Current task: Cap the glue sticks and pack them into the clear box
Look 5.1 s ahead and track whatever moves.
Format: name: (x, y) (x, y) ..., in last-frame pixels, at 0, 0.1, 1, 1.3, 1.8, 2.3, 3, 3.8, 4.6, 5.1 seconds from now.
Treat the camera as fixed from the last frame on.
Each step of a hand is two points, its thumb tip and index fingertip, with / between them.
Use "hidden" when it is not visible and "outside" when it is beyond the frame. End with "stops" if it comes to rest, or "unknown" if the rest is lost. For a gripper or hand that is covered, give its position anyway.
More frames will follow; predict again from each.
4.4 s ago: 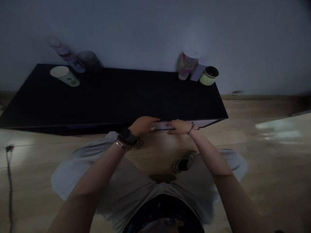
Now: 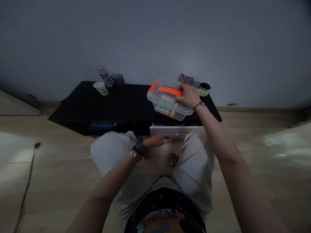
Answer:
clear plastic box with orange latches: (169, 107) (167, 106) (152, 103) (152, 102) (153, 102) (155, 102) (157, 102) (159, 102) (150, 98) (150, 97)
clear lid with orange handle: (170, 94) (168, 94) (154, 90) (154, 92) (155, 92) (154, 92) (154, 92) (159, 91) (190, 104) (191, 102)
white cabinet drawer: (177, 131) (178, 131) (196, 125) (196, 125) (196, 125) (196, 125) hidden hidden hidden hidden
left hand: (167, 141)/(171, 137) (164, 128)/(168, 125) (136, 99)/(130, 95) (138, 98)/(136, 99) (138, 98)/(136, 101) (138, 99)/(136, 101) (138, 102)/(140, 103) (140, 101)/(143, 102) (136, 101)/(138, 106) (136, 100)/(139, 104)
right hand: (176, 97)/(178, 92) (173, 97)/(174, 93) (162, 88)/(162, 86) (168, 90)/(168, 90) (169, 90)/(168, 92) (170, 92)/(169, 93) (155, 97)/(156, 94) (158, 94)/(160, 94) (187, 102)/(191, 104) (167, 87)/(166, 88)

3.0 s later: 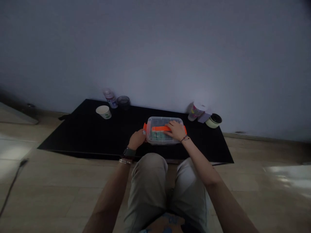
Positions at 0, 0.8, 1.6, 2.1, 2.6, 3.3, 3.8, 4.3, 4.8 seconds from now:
clear plastic box with orange latches: (164, 133) (167, 133) (157, 127) (157, 126) (157, 125) (154, 124) stops
clear lid with orange handle: (164, 129) (170, 128) (202, 142) (203, 139) stops
green glue stick: hidden hidden (164, 125) (164, 125) (167, 136) (173, 161) (178, 175) (190, 140) (182, 132)
white glue stick cap: hidden hidden (162, 122) (162, 122) (163, 134) (165, 162) (168, 156) (171, 151) (173, 142)
left hand: (144, 135)/(146, 135) (147, 134)/(150, 133) (142, 134)/(143, 136) (142, 133)/(144, 134) (142, 134)/(144, 135) (168, 157)/(173, 151) (169, 176)/(172, 171) (166, 154)/(170, 147) (170, 135)/(173, 132)
right hand: (164, 131)/(165, 127) (167, 129)/(169, 127) (198, 136)/(202, 138) (178, 121)/(176, 121) unknown

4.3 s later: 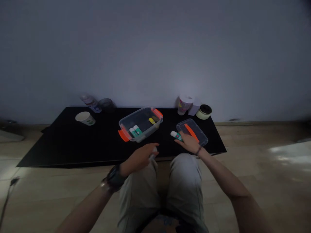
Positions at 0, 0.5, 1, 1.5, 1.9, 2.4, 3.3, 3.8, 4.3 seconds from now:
green glue stick: (177, 136) (171, 128) stops
green glue stick: (138, 130) (138, 130) (138, 130) (146, 138) (153, 145) (168, 170) (169, 131) hidden hidden
yellow glue stick: (153, 121) (153, 121) (153, 121) (153, 121) (153, 121) (153, 121) (153, 121) (148, 114) (143, 106)
white glue stick cap: (155, 150) (169, 128) (177, 114) stops
white glue stick cap: (136, 127) (136, 127) (136, 127) (143, 137) (148, 145) (159, 171) hidden hidden (162, 127)
yellow glue stick cap: (151, 119) (151, 119) (151, 119) (151, 119) (151, 119) (151, 119) (151, 119) (146, 112) (142, 105)
left hand: (152, 153)/(156, 146) (159, 133)/(162, 129) (162, 144)/(162, 140) (149, 150)/(151, 145) (151, 150)/(152, 140) (148, 171)/(151, 170) (160, 136)/(163, 131) unknown
right hand: (177, 141)/(179, 137) (173, 131)/(173, 128) (154, 117)/(153, 115) unknown

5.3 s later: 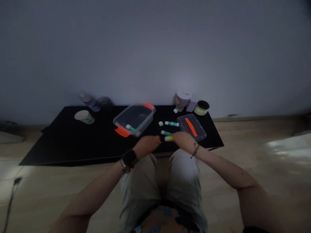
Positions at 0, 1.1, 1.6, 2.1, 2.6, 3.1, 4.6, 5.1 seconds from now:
green glue stick: (131, 129) (131, 129) (136, 120) (141, 110) (163, 141) (165, 145) (164, 118) (164, 118)
yellow glue stick: (170, 138) hidden (174, 128) stops
white glue stick cap: (128, 127) (128, 127) (132, 117) (136, 107) (148, 126) (161, 149) (159, 137) (159, 137)
left hand: (155, 142)/(152, 144) (153, 130)/(155, 125) unknown
right hand: (177, 138)/(178, 137) (168, 127)/(170, 126) unknown

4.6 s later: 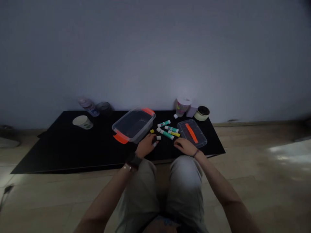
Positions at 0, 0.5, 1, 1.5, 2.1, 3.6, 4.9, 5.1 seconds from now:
green glue stick: (167, 135) (167, 135) (167, 135) (167, 135) (167, 135) (164, 132) (161, 137) (161, 137)
white glue stick cap: (158, 138) (158, 138) (158, 138) (158, 138) (158, 138) (155, 131) (158, 136) (158, 136)
left hand: (157, 143)/(157, 138) (131, 153)/(134, 167) (145, 117)/(148, 131) (141, 120)/(145, 134) (155, 122)/(156, 133) (156, 127)/(157, 130) (159, 127)/(165, 129) (160, 126)/(165, 129)
right hand: (174, 144)/(173, 145) (217, 182)/(199, 189) (182, 116)/(178, 130) (184, 119)/(179, 131) (161, 150)/(159, 143) (162, 135)/(162, 130) (161, 139)/(162, 136) (160, 139)/(161, 136)

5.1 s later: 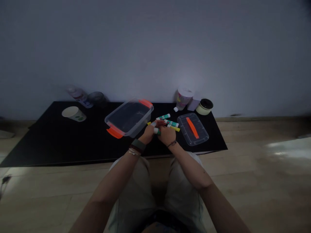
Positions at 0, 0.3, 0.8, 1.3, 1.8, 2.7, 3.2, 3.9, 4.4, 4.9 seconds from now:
green glue stick: (159, 131) (160, 126) (162, 127) (161, 127) (158, 129) (136, 119) hidden hidden (126, 128) (126, 128)
white glue stick cap: (156, 130) (156, 123) (159, 124) (159, 123) (156, 126) hidden hidden hidden (123, 126) (123, 126)
left hand: (159, 119)/(164, 123) (155, 116)/(160, 117) (163, 124)/(164, 122) (162, 122)/(162, 121) (159, 128)/(159, 121) (134, 120)/(132, 115) unknown
right hand: (159, 133)/(160, 131) (157, 129)/(160, 129) (155, 132)/(159, 135) (155, 132)/(159, 135) (151, 134)/(152, 130) (163, 117)/(159, 120) (160, 119)/(157, 122) (166, 115)/(166, 118) (168, 122)/(169, 121) (169, 122)/(169, 120)

